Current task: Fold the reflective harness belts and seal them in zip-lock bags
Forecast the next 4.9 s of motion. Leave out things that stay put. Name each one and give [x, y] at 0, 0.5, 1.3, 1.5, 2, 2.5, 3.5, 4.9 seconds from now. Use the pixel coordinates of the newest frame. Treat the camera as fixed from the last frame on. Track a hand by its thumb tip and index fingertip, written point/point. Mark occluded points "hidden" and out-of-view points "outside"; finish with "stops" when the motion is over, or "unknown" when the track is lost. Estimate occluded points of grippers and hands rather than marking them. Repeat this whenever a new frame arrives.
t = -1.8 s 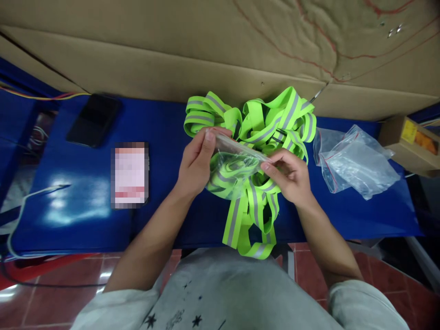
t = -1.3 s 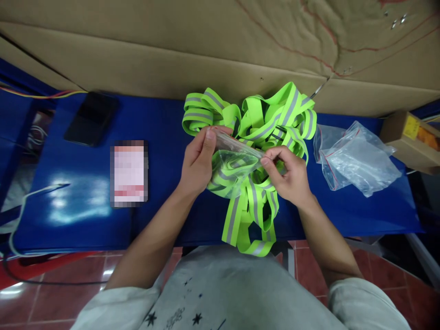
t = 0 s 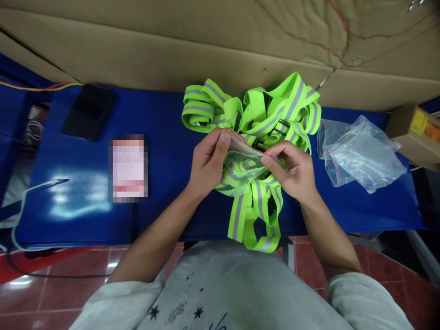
zip-lock bag with folded green harness: [240, 167] [242, 169] [249, 176] [255, 184] [250, 198] [247, 195] [243, 190] [183, 148]
left hand: [229, 134]/[241, 142] [240, 144]/[243, 143] [257, 168]/[258, 151] [264, 177]/[265, 151] [263, 193]/[280, 158] [259, 187]/[273, 161] [261, 168]/[257, 168] [156, 120]/[149, 94]
right hand: [262, 160]/[265, 161] [261, 161]/[262, 161] [263, 167]/[262, 160] [265, 171]/[263, 164] [263, 185]/[264, 179] [286, 166]/[279, 162] [259, 172]/[258, 170] [330, 166]/[353, 146]

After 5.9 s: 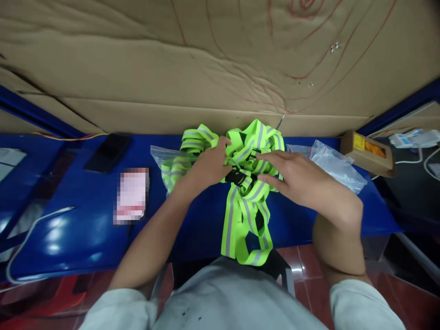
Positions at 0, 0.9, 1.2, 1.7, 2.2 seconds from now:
neon green reflective harness belt: [245, 200] [224, 135] [254, 154] [228, 158] [233, 156]
left hand: [227, 165]/[232, 145] [208, 99]/[213, 78] [245, 141]/[260, 117] [249, 140]/[248, 148] [244, 147]/[244, 129]
right hand: [259, 175]/[257, 163] [268, 111]/[271, 99] [258, 134]/[262, 108] [250, 138]/[240, 136] [259, 142]/[240, 117]

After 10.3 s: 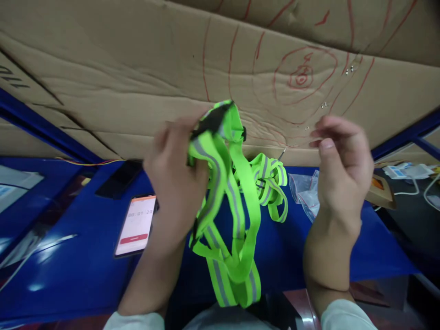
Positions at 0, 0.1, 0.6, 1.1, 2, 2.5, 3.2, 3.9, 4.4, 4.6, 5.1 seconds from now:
neon green reflective harness belt: [227, 202] [238, 194] [248, 201] [242, 199] [256, 198] [257, 197] [252, 197] [270, 196] [257, 191] [255, 190] [256, 186]
left hand: [204, 145]/[213, 111] [219, 164]/[235, 127] [255, 177]/[242, 122] unknown
right hand: [317, 145]/[314, 121] [254, 173]/[258, 134] [272, 157]/[258, 141] [256, 164]/[239, 162] [265, 159]/[256, 154] [266, 162]/[259, 150] [257, 175]/[253, 139] [273, 162]/[280, 166] unknown

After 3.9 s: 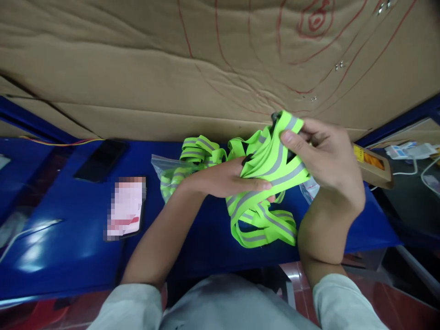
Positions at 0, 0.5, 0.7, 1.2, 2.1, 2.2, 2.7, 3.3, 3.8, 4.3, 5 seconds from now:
neon green reflective harness belt: [268, 179] [253, 173] [250, 172] [252, 168] [247, 167] [236, 171] [259, 168] [275, 176] [244, 163] [250, 166] [259, 171]
left hand: [279, 189]/[279, 196] [265, 181]/[266, 178] [267, 186]/[265, 178] [261, 188]/[257, 184] [259, 187]/[262, 192] [256, 178]/[259, 184] [273, 185]/[282, 180] [280, 195]/[284, 197] [262, 185]/[264, 185] [267, 173]/[270, 179] [269, 188]/[268, 179]

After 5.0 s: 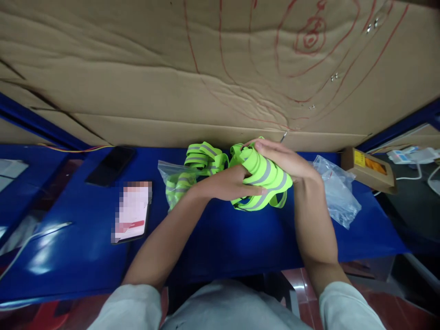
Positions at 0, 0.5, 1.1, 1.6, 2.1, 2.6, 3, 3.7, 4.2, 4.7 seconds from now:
neon green reflective harness belt: [260, 177] [248, 170] [256, 169] [259, 161] [243, 166] [246, 168] [249, 157] [254, 170] [250, 143] [249, 158]
left hand: [269, 193]/[269, 185] [261, 182]/[263, 170] [266, 203]/[271, 190] [261, 192]/[263, 175] [258, 180]/[257, 169] [266, 184]/[269, 185] [257, 191]/[256, 179] [246, 173]/[255, 161] [238, 123]/[254, 135] [272, 182]/[267, 163]
right hand: [253, 143]/[245, 153] [252, 152]/[239, 155] [253, 159]/[256, 155] [257, 162]/[256, 150] [246, 154]/[236, 140] [232, 167]/[238, 126] [240, 151]/[248, 137] [262, 141]/[250, 163] [257, 129]/[254, 137] [275, 159]/[255, 154]

